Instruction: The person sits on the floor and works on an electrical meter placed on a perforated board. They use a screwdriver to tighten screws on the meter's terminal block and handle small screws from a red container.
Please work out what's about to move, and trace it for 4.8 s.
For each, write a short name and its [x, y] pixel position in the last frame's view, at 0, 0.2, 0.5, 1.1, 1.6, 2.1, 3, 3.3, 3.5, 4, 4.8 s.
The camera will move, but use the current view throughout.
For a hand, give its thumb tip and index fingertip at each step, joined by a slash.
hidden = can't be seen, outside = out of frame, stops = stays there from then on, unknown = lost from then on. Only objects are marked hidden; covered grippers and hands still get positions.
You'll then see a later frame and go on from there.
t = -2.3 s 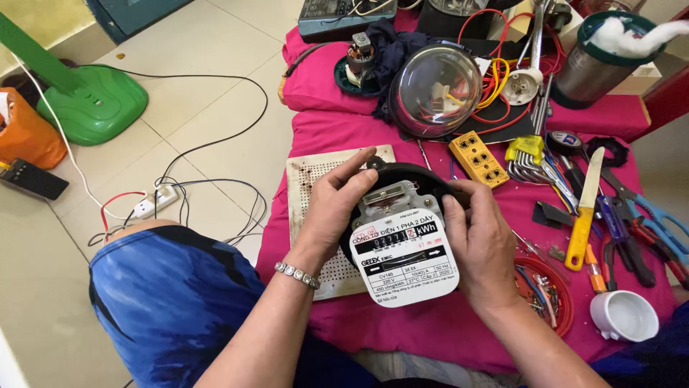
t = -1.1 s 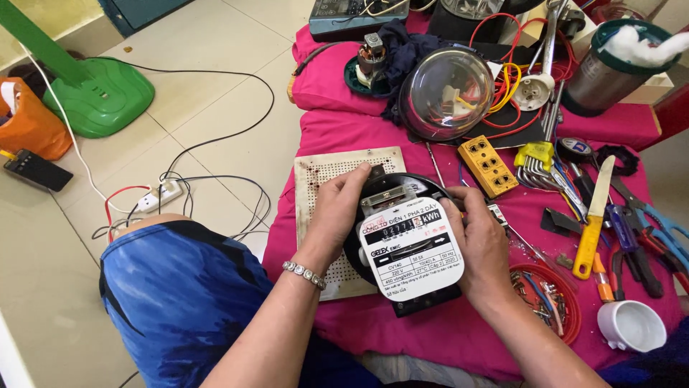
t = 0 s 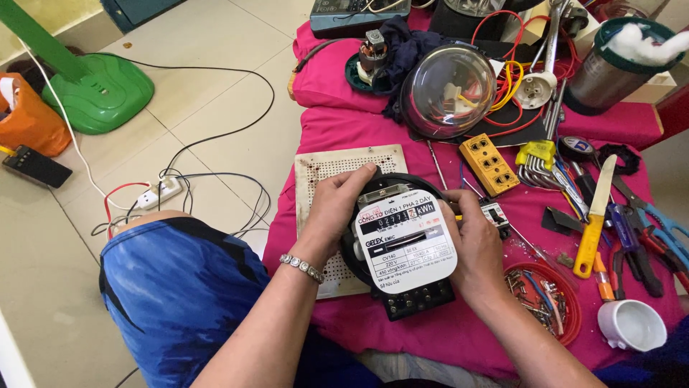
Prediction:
electric meter with white faceplate: [403, 244] [397, 242] [388, 237] [372, 218] [365, 204] [356, 209] [370, 218] stops
left hand: [376, 169]/[378, 179] [370, 169]/[371, 179] [359, 166]/[361, 175] [336, 154]/[336, 167] [313, 154]/[325, 173] [307, 169]/[320, 179] [323, 175]/[328, 185] stops
right hand: [441, 204]/[437, 201] [433, 202]/[431, 200] [420, 196]/[418, 192] [420, 180]/[411, 177] [523, 231]/[523, 232] [529, 235]/[524, 235] [554, 275]/[563, 282] [540, 286]/[539, 283] [542, 290]/[538, 283] [544, 298]/[542, 294] [535, 299]/[531, 295]

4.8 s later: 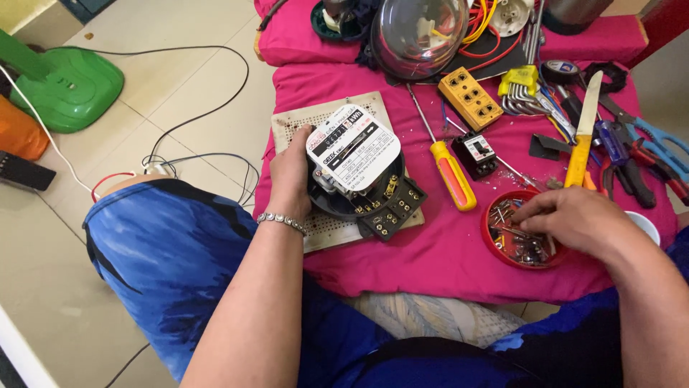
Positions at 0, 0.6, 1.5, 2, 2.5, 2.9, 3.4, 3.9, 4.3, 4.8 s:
right hand: [526, 226]/[523, 224] [539, 225]/[530, 221] [574, 232]/[568, 233] [536, 225]/[540, 221] [563, 212]/[560, 215] [564, 222]/[543, 216] [555, 215]/[546, 212] [571, 225]/[563, 232] [574, 223]/[560, 226] [572, 225]/[559, 233]

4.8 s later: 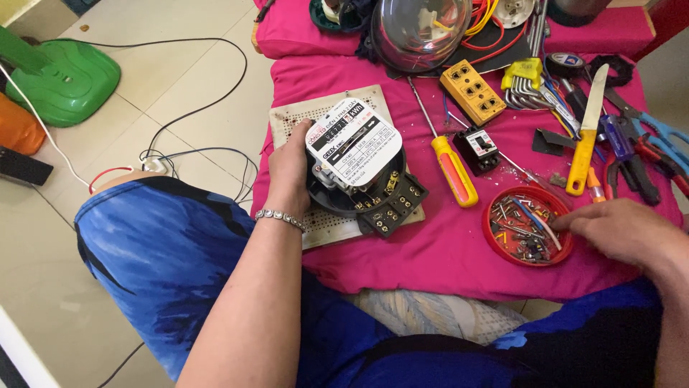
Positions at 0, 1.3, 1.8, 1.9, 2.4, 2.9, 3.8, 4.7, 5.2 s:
right hand: [574, 224]/[561, 233] [588, 227]/[555, 230] [571, 247]/[552, 266] [564, 251]/[534, 255] [566, 223]/[587, 224] [577, 211]/[588, 214] [580, 198]/[578, 205] [543, 237]/[532, 211] [557, 224]/[546, 204]

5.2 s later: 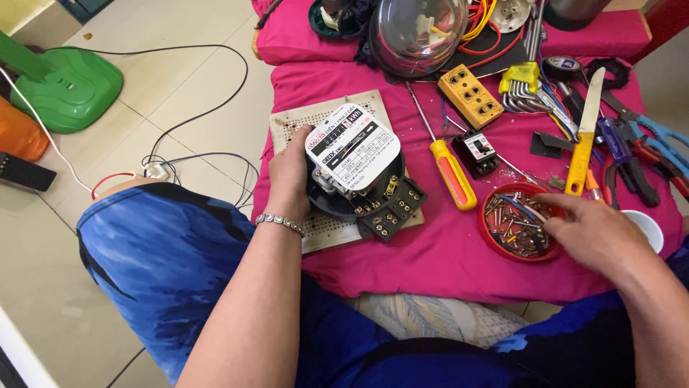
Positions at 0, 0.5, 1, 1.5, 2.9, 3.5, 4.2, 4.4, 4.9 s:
right hand: [555, 223]/[544, 204] [568, 220]/[550, 219] [564, 225]/[548, 234] [574, 231]/[560, 240] [554, 233]/[537, 244] [558, 234]/[535, 238] [559, 225]/[533, 213] [560, 225]/[533, 215] [557, 225]/[532, 219]

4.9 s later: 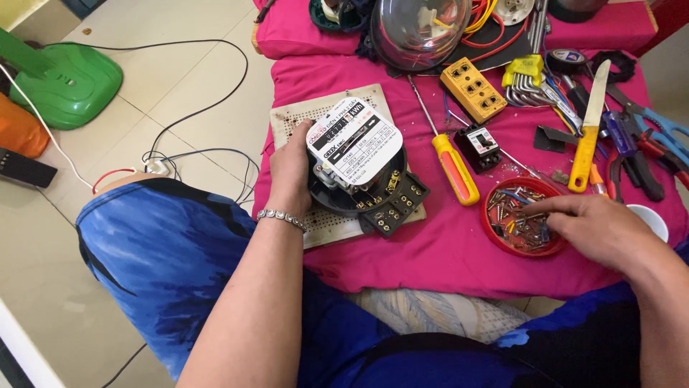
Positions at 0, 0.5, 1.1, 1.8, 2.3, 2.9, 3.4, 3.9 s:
small brass screw: hidden hidden hidden [516, 187] [527, 175] [531, 192] hidden hidden
right hand: [560, 222]/[534, 216] [527, 224]/[518, 220] [516, 217]/[523, 215] [525, 192]/[520, 189] [565, 175]/[542, 174] [542, 202]/[538, 200] [554, 203]/[546, 205] [543, 202]/[545, 203]

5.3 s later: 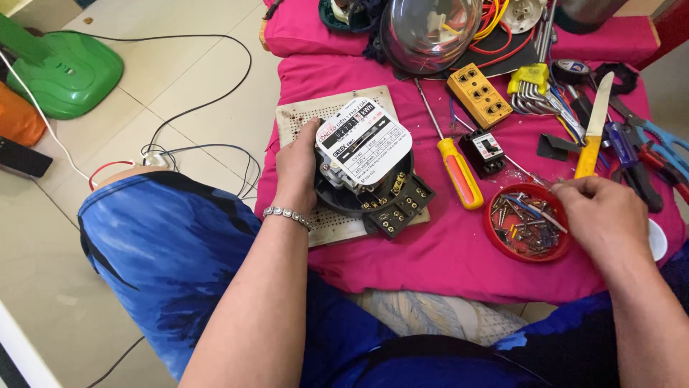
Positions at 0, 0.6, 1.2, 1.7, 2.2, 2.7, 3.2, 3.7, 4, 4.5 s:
small brass screw: [553, 188] [560, 189] [550, 173] [542, 174] [536, 189] hidden hidden hidden hidden hidden
right hand: [563, 188]/[571, 197] [574, 195]/[573, 192] [581, 171]/[557, 174] [567, 173]/[546, 174] [546, 198]/[544, 194] [505, 207]/[511, 202] [512, 199]/[518, 199] [553, 210]/[530, 207] [560, 208]/[540, 206] [555, 230]/[535, 229]

